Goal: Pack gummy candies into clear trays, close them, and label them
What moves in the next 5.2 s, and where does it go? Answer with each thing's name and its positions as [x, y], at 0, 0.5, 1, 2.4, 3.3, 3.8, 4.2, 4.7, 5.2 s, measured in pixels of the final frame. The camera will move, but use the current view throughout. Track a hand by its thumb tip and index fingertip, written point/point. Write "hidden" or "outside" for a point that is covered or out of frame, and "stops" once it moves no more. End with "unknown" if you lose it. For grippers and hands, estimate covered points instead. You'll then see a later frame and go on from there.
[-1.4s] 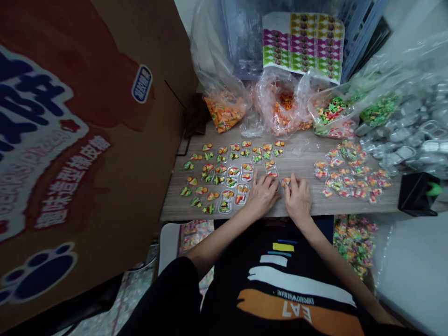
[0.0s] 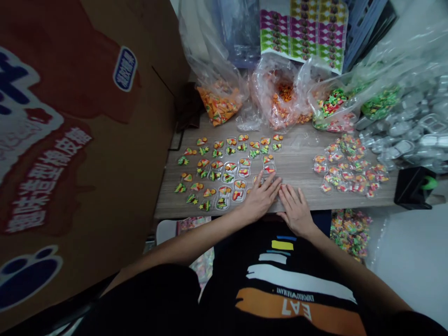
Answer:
left hand: [274, 200]/[282, 188] [268, 187]/[272, 176] [264, 191]/[268, 179] [266, 184]/[270, 173] [268, 192]/[276, 183] [266, 194]/[278, 185] [262, 176]/[270, 164] [272, 170]/[273, 162] [281, 155]/[281, 143]
right hand: [278, 212]/[277, 192] [300, 189]/[296, 175] [314, 145]/[315, 141] [298, 180]/[293, 173] [276, 192]/[276, 175] [280, 197]/[275, 183] [331, 167]/[334, 155] [287, 152]/[291, 145] [300, 162]/[295, 151]

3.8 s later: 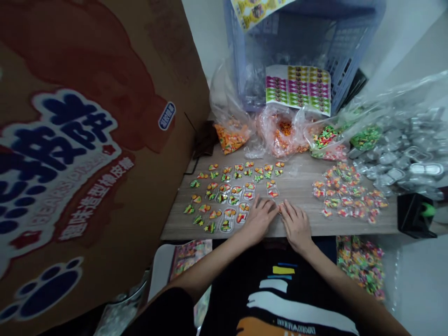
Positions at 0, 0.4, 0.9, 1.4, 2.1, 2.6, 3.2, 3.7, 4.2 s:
clear tray of orange and green gummies: [279, 168] [279, 168] [279, 168] [281, 175] [287, 178] [301, 184] [304, 184] [300, 187] [294, 188]
clear plastic lid: hidden hidden hidden [300, 180] [295, 172] [297, 172] [310, 182] [305, 183] [299, 184]
left hand: [269, 217]/[280, 208] [266, 199]/[273, 187] [275, 194]/[276, 186] [283, 179]/[283, 168] [285, 185]/[286, 175] [285, 180]/[288, 175] [306, 189]/[305, 173] [296, 193]/[297, 178] [294, 195]/[296, 179]
right hand: [283, 220]/[278, 206] [329, 191]/[331, 179] [289, 177]/[292, 171] [300, 186]/[296, 175] [295, 166]/[294, 163] [298, 166]/[298, 165] [312, 174]/[312, 173] [307, 179]/[306, 176] [303, 178]/[303, 178]

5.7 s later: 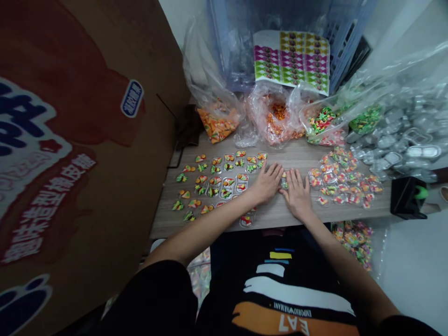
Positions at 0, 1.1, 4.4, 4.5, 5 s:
clear tray of orange and green gummies: [283, 180] [305, 167] stops
bunch of clear plastic lids: hidden hidden [251, 54] [263, 96] [286, 154]
left hand: [282, 185]/[285, 171] [261, 133]/[264, 126] unknown
right hand: [282, 189]/[285, 172] [278, 179]/[285, 163] [247, 38]/[244, 44] [260, 73]/[260, 72] [295, 140]/[293, 140]

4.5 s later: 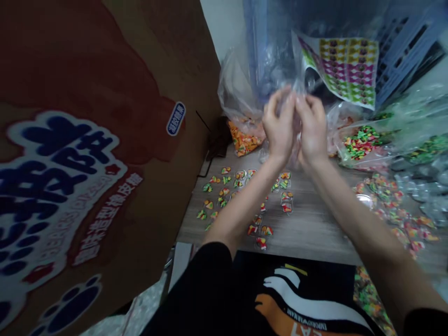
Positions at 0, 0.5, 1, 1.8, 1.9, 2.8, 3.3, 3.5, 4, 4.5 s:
clear tray of orange and red gummies: [264, 237] [264, 237] [264, 237] [271, 235] [274, 232] [292, 233] stops
bunch of clear plastic lids: [296, 121] [312, 175] [309, 192] stops
left hand: [288, 74]/[288, 74] [310, 163]/[311, 161] [286, 186]/[291, 179] [267, 251]/[268, 239] [271, 250]/[273, 238] [290, 246]/[287, 219] [287, 248]/[292, 230] [286, 251]/[292, 231] [284, 252]/[289, 232] [283, 247]/[290, 230]
right hand: [297, 100]/[296, 98] [325, 164]/[322, 161] [343, 167]/[341, 170] [290, 229]/[292, 219] [287, 226]/[289, 218] [288, 218]/[284, 214] [293, 226]/[285, 219] [294, 243]/[289, 226] [291, 247]/[290, 228] [291, 246]/[294, 228]

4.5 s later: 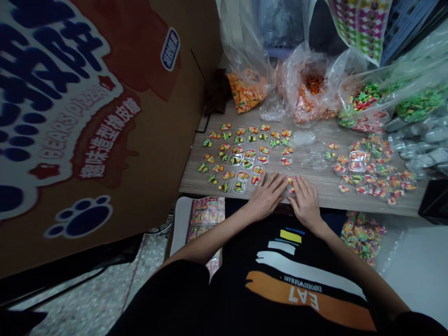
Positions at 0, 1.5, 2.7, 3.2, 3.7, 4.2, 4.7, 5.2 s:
clear tray of orange and red gummies: [290, 187] [291, 182] [295, 182] [300, 184] [302, 185] [303, 181] [297, 183] [295, 179]
clear plastic lid: [290, 187] [291, 182] [295, 182] [301, 184] [302, 185] [303, 180] [297, 183] [296, 179]
left hand: [281, 197]/[289, 182] [288, 197]/[296, 188] [286, 198]/[292, 182] [294, 188]/[299, 177] [297, 188]/[301, 177] [299, 184]/[301, 172] [293, 177]/[296, 169] [293, 178]/[291, 169]
right hand: [289, 197]/[292, 179] [299, 193]/[294, 180] [296, 198]/[301, 181] [300, 191]/[301, 178] [301, 191]/[304, 180] [306, 186]/[307, 176] [304, 179]/[304, 186] [299, 181]/[299, 181]

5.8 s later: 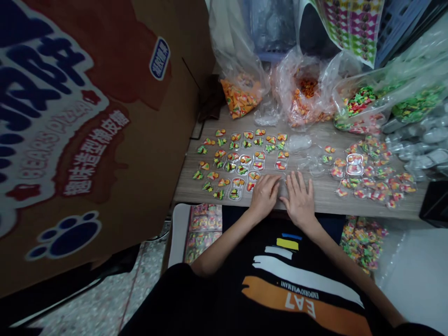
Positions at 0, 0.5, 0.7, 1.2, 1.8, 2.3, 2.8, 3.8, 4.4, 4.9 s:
clear tray of orange and red gummies: [283, 189] [289, 189] [294, 185] [295, 187] [280, 176] [284, 183] [302, 182] hidden hidden hidden
clear tray of orange and red gummies: [282, 160] [282, 160] [282, 160] [282, 160] [282, 160] [282, 160] [282, 160] [283, 157] [289, 183] [287, 186]
clear plastic lid: hidden hidden hidden [295, 187] [283, 180] [284, 183] [302, 182] hidden hidden hidden
clear plastic lid: hidden hidden hidden hidden hidden hidden hidden hidden [310, 173] [289, 181]
left hand: [278, 184]/[283, 178] [283, 188]/[288, 182] [284, 188]/[288, 182] [292, 184]/[293, 181] [286, 174]/[285, 174] [288, 173]/[286, 176] [306, 171]/[297, 179] [284, 170]/[287, 161] [290, 189]/[292, 173] [288, 192]/[286, 167]
right hand: [282, 195]/[284, 176] [295, 192]/[291, 178] [295, 193]/[296, 177] [296, 189]/[295, 176] [291, 186]/[289, 184] [290, 187]/[291, 190] [305, 178]/[305, 184] [304, 169]/[307, 162] [309, 172]/[309, 169] [289, 181]/[291, 178]

